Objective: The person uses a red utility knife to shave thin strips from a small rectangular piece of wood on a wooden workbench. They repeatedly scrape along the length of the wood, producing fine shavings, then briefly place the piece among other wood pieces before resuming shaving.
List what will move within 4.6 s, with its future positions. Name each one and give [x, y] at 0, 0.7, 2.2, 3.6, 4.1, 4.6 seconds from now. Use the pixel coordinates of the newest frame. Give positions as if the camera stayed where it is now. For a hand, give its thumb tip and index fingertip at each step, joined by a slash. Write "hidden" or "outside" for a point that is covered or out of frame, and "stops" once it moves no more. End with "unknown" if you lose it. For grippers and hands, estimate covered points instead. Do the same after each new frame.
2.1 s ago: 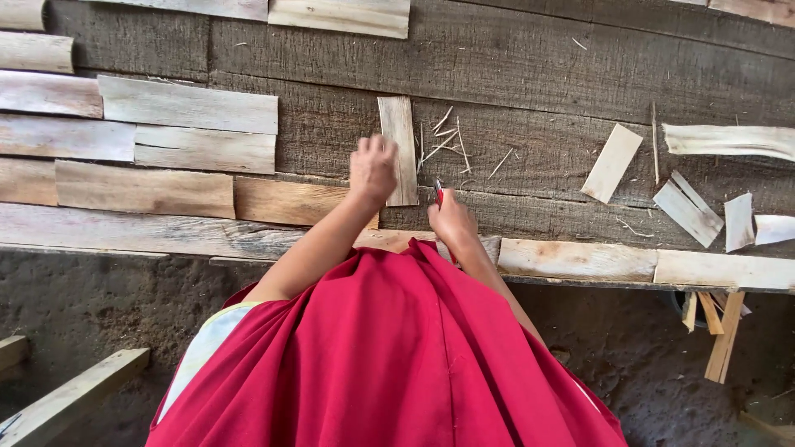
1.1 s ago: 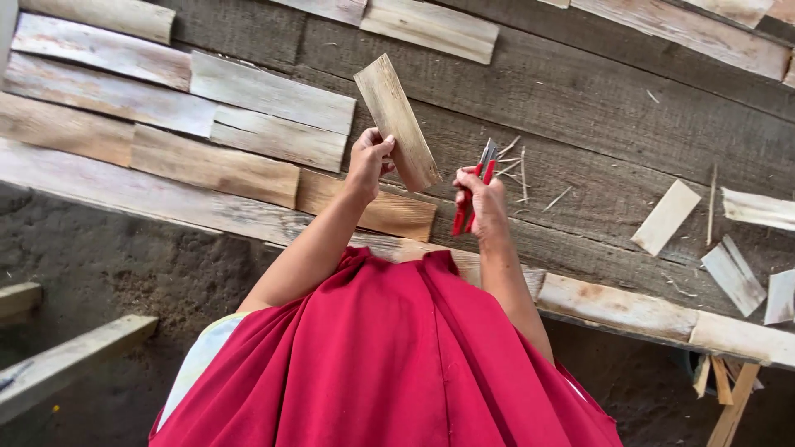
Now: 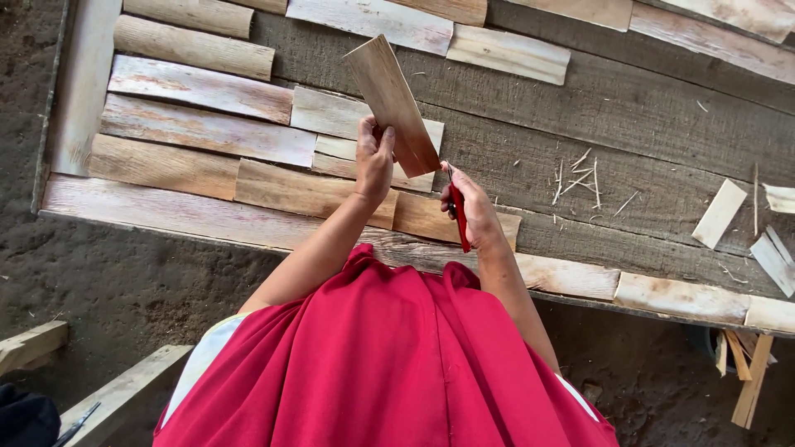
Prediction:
red-handled cutter: [457, 206] [503, 198] hidden [369, 74] stops
tan rectangular wood strip: [391, 107] [456, 131] [394, 130] [302, 28] stops
left hand: [387, 127]/[383, 120] [463, 151]/[458, 142] [406, 146]/[408, 140] [235, 45]/[242, 12] [243, 37]/[243, 11] [259, 26]/outside
right hand: [456, 174]/[444, 166] [502, 163]/[491, 156] [453, 152]/[450, 148] [354, 52]/[366, 43] stops

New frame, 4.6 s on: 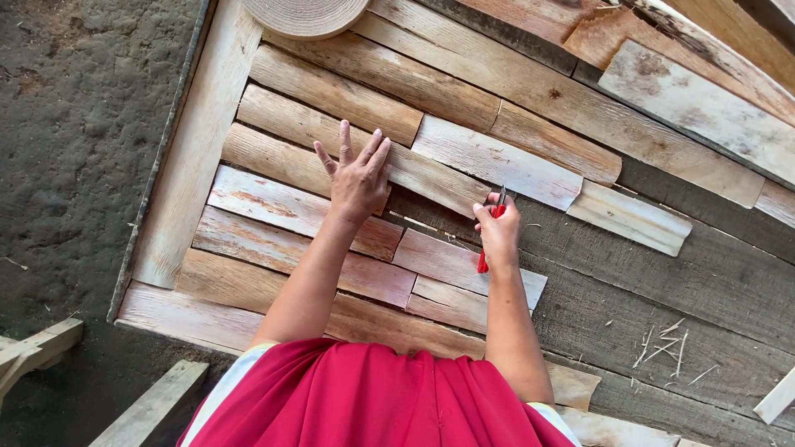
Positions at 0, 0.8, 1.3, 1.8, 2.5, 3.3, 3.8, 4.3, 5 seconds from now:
red-handled cutter: [493, 226] [493, 204] [467, 197] [470, 200] [488, 208] stops
left hand: [388, 167]/[389, 140] [407, 180]/[400, 146] [414, 196]/[402, 148] [420, 200]/[410, 152] [418, 198]/[426, 180] [420, 199]/[425, 182] [421, 198]/[425, 178] [419, 197]/[425, 181] [375, 194]/[381, 155]
right hand: [477, 207]/[489, 197] [474, 202]/[491, 188] [446, 213]/[462, 180] [446, 216]/[466, 178] [462, 220]/[491, 190] [463, 219]/[491, 188] stops

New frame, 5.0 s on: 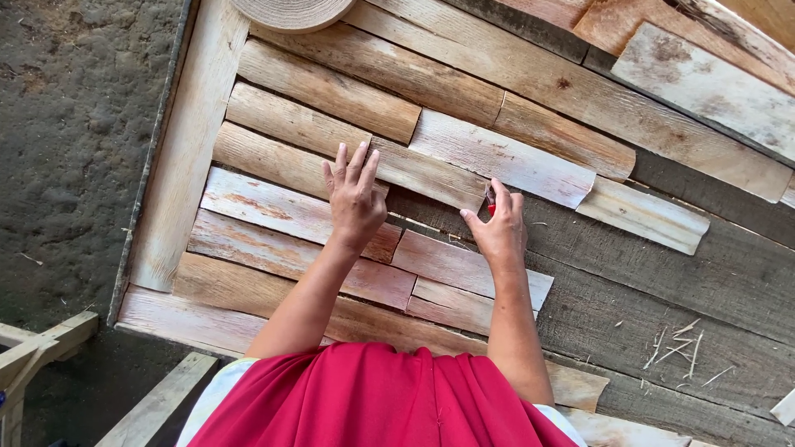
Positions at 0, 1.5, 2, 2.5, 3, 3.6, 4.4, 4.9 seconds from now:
red-handled cutter: [491, 205] [515, 310] [635, 365] [687, 386] [673, 383] [752, 407] outside [704, 384]
tan rectangular wood strip: [429, 175] [415, 147] stops
small cream rectangular wood piece: [785, 409] [785, 409] [785, 409] [785, 409] [785, 409] [785, 409] outside [690, 366]
bunch of thin wood shavings: [673, 346] [673, 346] [673, 346] [673, 346] [673, 346] [674, 328] [741, 351] [741, 351]
left hand: [373, 194]/[379, 153] [481, 328]/[509, 317] [583, 398]/[595, 385] [589, 400]/[594, 383] [615, 399]/[623, 374] [719, 363]/[724, 347] [724, 380]/[754, 369] [722, 363]/[737, 349]
right hand: [464, 215]/[494, 180] [509, 320]/[516, 313] [627, 376]/[637, 363] [679, 391]/[678, 385] [672, 396]/[678, 370] [749, 409]/[751, 401] [786, 402]/outside [699, 393]/[692, 386]

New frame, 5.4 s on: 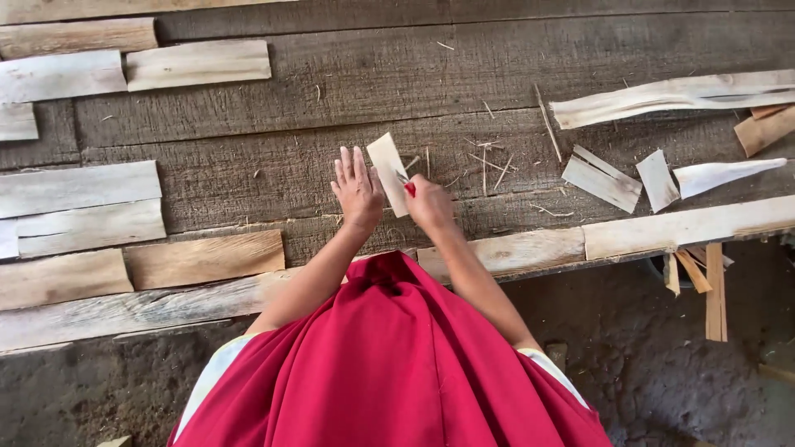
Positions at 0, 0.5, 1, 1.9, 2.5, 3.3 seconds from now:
red-handled cutter: [409, 187] [470, 178] [574, 176] [634, 169] [590, 182] [636, 184]
small cream rectangular wood piece: [391, 174] [452, 167] [557, 157] [548, 161] [551, 170] [610, 167]
split grayish wood piece: [602, 179] [602, 179] [602, 179] [598, 177] [623, 167] [653, 156]
left hand: [373, 169]/[358, 147] [418, 176]/[404, 150] [518, 182]/[521, 148] [550, 189]/[547, 155] [542, 180]/[539, 133] [558, 130]/[542, 124]
right hand: [402, 194]/[408, 196] [472, 183]/[471, 184] [576, 186]/[576, 182] [629, 182]/[628, 176] [579, 193]/[587, 185] [619, 180]/[625, 184]

